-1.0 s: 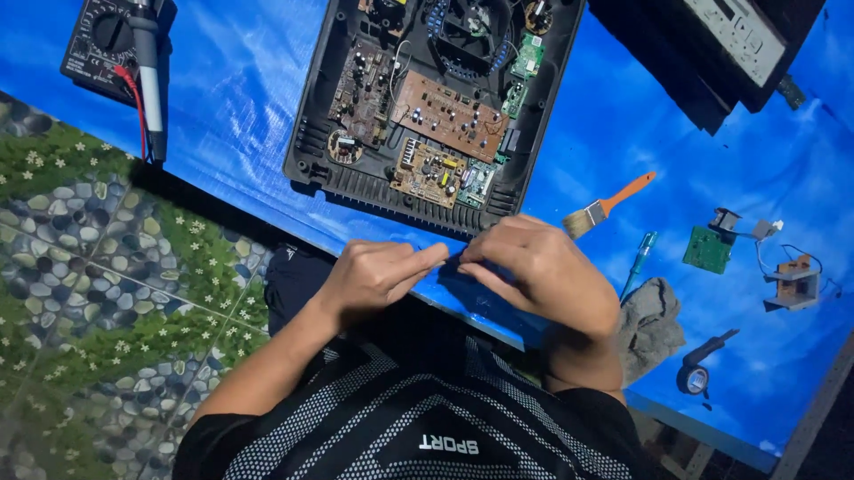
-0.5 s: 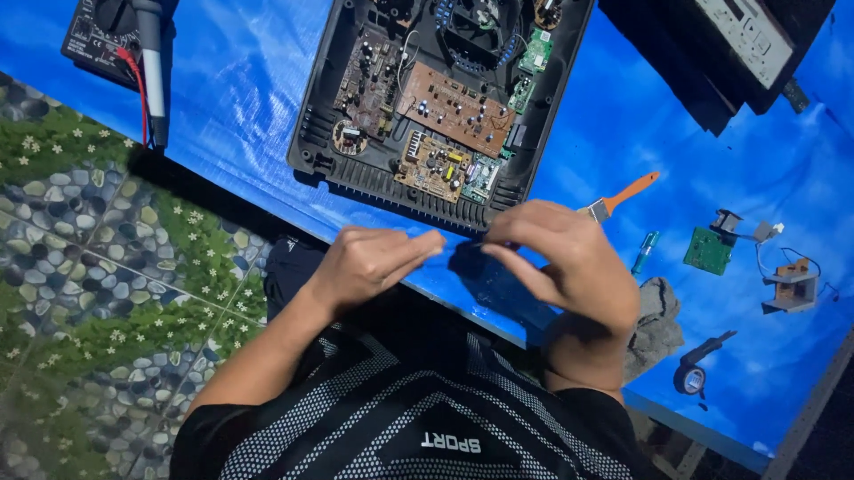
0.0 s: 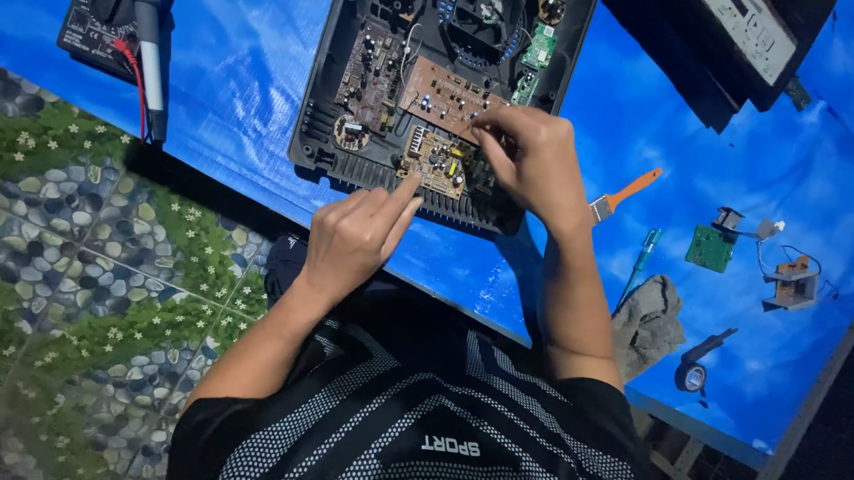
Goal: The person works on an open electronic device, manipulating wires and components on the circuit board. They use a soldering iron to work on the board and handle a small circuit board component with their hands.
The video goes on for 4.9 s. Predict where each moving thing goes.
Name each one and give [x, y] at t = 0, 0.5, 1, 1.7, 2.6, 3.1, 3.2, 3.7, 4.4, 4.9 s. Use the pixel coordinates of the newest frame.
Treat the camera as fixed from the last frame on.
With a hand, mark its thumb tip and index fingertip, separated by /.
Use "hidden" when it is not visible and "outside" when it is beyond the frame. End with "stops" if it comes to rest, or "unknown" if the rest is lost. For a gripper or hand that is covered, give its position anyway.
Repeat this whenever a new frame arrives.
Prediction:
left hand: [413, 198]/[422, 173] [435, 191]/[412, 140] [444, 199]/[414, 147] [443, 200]/[414, 149] [442, 200]/[414, 152] [442, 203]/[415, 153] [443, 201]/[417, 152] [444, 202]/[419, 151] [443, 198]/[422, 151] [434, 194]/[422, 152]
right hand: [481, 128]/[474, 123] [472, 123]/[478, 109] [470, 127]/[470, 114] [459, 129]/[456, 119] [449, 132]/[449, 130] [455, 137]/[444, 128] [449, 137]/[444, 129] [450, 136]/[443, 131] [518, 148]/[507, 133] [511, 160]/[500, 144]

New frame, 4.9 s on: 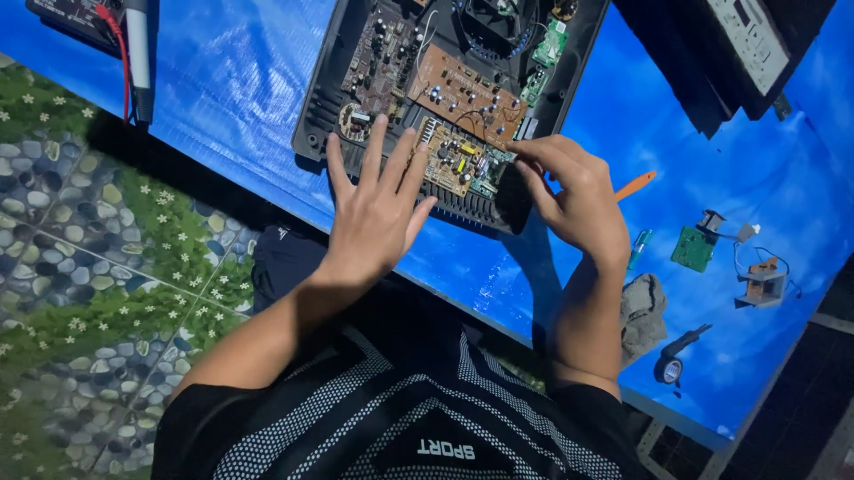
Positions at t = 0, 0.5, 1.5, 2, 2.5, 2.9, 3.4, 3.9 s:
short thin black wire: [482, 121] [481, 123] [471, 105] [472, 98] [473, 89] [462, 78] hidden hidden
left hand: [436, 191]/[426, 147] [455, 158]/[453, 132] [476, 170]/[444, 129] stops
right hand: [518, 161]/[508, 144] [514, 169]/[515, 155] [502, 132]/[496, 125] [505, 123]/[503, 92] [501, 90]/[499, 71] [483, 73]/[479, 56] [447, 54]/[442, 44] [454, 56]/[450, 45]

